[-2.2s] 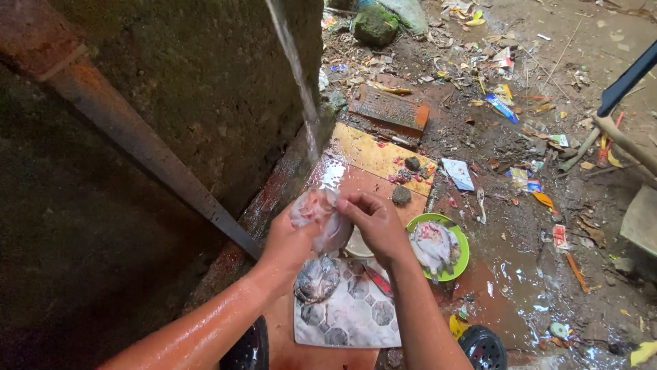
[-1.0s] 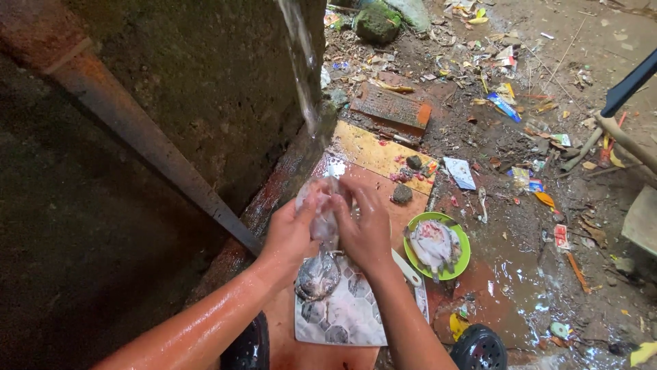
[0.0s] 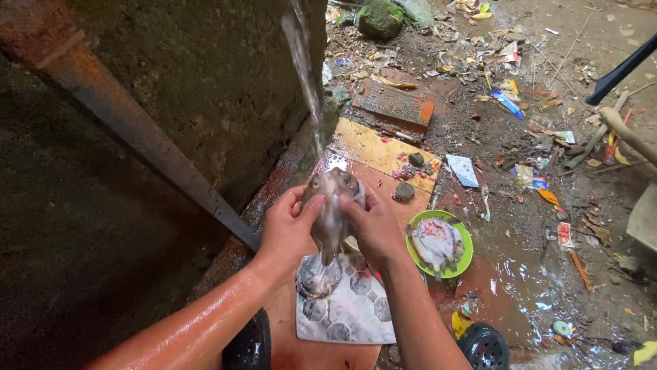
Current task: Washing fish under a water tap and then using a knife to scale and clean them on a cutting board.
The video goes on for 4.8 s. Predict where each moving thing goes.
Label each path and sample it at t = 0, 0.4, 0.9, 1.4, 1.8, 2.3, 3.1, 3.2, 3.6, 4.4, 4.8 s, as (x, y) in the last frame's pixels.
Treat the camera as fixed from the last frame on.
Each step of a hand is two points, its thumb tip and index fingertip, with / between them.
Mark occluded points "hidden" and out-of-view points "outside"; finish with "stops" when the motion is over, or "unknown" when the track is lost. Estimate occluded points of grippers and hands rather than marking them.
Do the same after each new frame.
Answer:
left hand: (321, 198)/(315, 186) (299, 188)/(302, 188) (323, 196)/(308, 198) (320, 203)/(315, 198) (326, 197)/(322, 193) (319, 190)/(319, 186) (308, 173)/(332, 183) (300, 177)/(323, 184) (312, 176)/(328, 184) (313, 187)/(330, 191) (314, 183)/(335, 185)
right hand: (337, 199)/(339, 193) (340, 199)/(345, 185) (327, 200)/(331, 195) (340, 195)/(337, 176) (328, 206)/(339, 204) (328, 207)/(336, 184) (325, 219)/(341, 181) (321, 229)/(338, 181) (334, 207)/(336, 189) (328, 217)/(335, 187) (332, 208)/(338, 186)

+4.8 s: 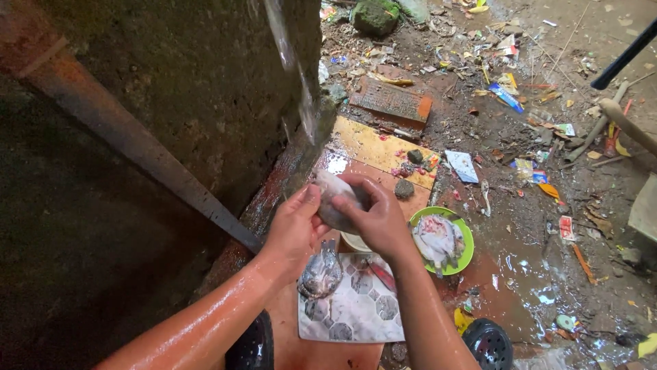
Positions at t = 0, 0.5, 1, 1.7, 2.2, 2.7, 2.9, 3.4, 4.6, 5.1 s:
pale gutted fish: (337, 200) (334, 198) (343, 212) (351, 204) (334, 222) (337, 223) (321, 206) (325, 211) (353, 249) (356, 287)
left hand: (311, 184)/(333, 185) (329, 186)/(332, 176) (331, 212)/(327, 202) (343, 187)/(341, 181) (300, 214)/(315, 204) (326, 219)/(325, 210) (313, 207)/(295, 185) (306, 206)/(295, 195) (347, 247)/(337, 241) (346, 296)/(341, 286)
right hand: (329, 208)/(335, 187) (335, 201)/(338, 181) (354, 216)/(367, 179) (357, 237)/(365, 188) (357, 198)/(357, 193) (348, 185)/(347, 185) (325, 209)/(338, 175) (325, 217)/(340, 184) (369, 248)/(367, 244) (384, 294)/(381, 277)

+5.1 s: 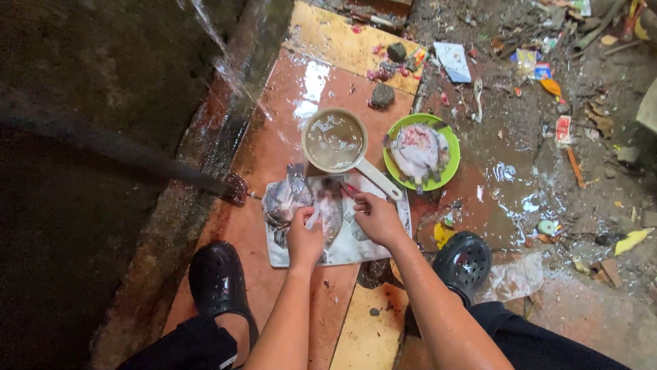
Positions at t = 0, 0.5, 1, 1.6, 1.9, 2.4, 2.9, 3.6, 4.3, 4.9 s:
black-handled knife: (354, 193) (363, 189) (340, 186) (363, 199) (358, 205) (354, 206) (354, 214) (354, 225) (343, 226) (345, 231)
left hand: (318, 221)/(312, 211) (336, 241)/(331, 223) (334, 235)/(328, 222) (327, 233)/(328, 223) stops
right hand: (358, 215)/(355, 198) (373, 220)/(375, 200) (369, 220)/(365, 206) (386, 231)/(372, 214) (386, 236)/(374, 224) (383, 239)/(375, 227) (376, 251)/(370, 242) (366, 269)/(363, 254) (355, 271)/(355, 257) (351, 279)/(351, 267)

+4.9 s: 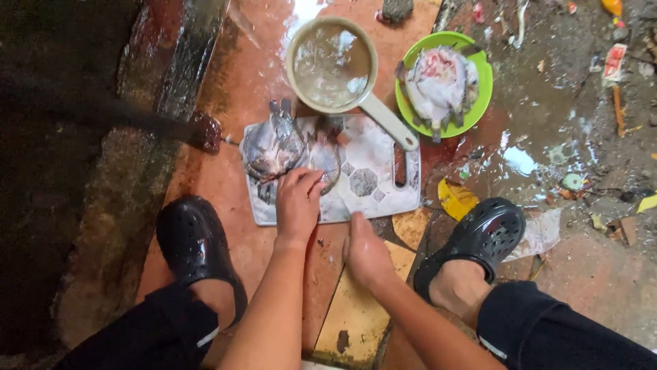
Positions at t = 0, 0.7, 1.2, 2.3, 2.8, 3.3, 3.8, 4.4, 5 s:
black-handled knife: (351, 213) (357, 205) (357, 197) (358, 203) (361, 204) (359, 204) (363, 185) (354, 175) (357, 152)
left hand: (322, 183)/(321, 172) (324, 186)/(321, 173) (324, 185)/(321, 173) (324, 185)/(321, 173) (330, 196)/(322, 172) (327, 198)/(323, 173) (323, 195)/(326, 180) (321, 193)/(328, 182) (324, 195)/(336, 184)
right hand: (348, 240)/(348, 226) (379, 229)/(369, 216) (378, 218)/(371, 207) (380, 229)/(371, 214) (380, 213)/(373, 206) (378, 210)/(368, 202) (375, 199)/(373, 188) (365, 188)/(360, 176) (369, 170)/(363, 157)

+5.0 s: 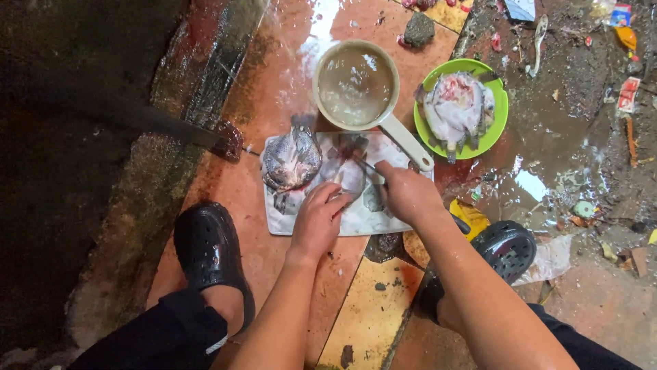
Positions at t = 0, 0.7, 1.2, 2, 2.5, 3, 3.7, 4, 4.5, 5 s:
black-handled knife: (373, 169) (377, 176) (378, 186) (383, 175) (382, 188) (382, 187) (381, 181) (380, 191) (377, 198) (376, 198)
right hand: (384, 187)/(378, 174) (390, 193)/(383, 181) (391, 197)/(383, 185) (393, 194)/(388, 181) (394, 196)/(385, 184) (395, 200)/(387, 190) (397, 195)/(392, 187) (395, 199)/(391, 194) (392, 204)/(387, 198) (389, 207)/(386, 202)

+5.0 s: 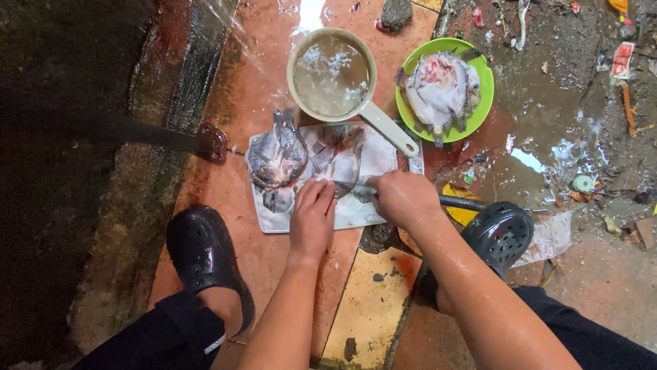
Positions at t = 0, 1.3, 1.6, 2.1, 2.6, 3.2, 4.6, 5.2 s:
black-handled knife: (364, 188) (366, 181) (363, 184) (364, 178) (366, 187) (372, 173) (364, 173) (371, 176)
left hand: (335, 200)/(333, 184) (334, 200)/(332, 187) (334, 200)/(332, 187) (336, 201)/(332, 185) (338, 200)/(332, 186) (342, 202)/(337, 188) (340, 189)/(330, 170) (345, 194)/(335, 173)
right hand: (378, 197)/(375, 192) (381, 188)/(376, 183) (380, 189)/(374, 183) (378, 190)/(374, 183) (380, 198)/(377, 187) (378, 191)/(376, 175) (354, 186)/(363, 186) (381, 183)/(382, 180)

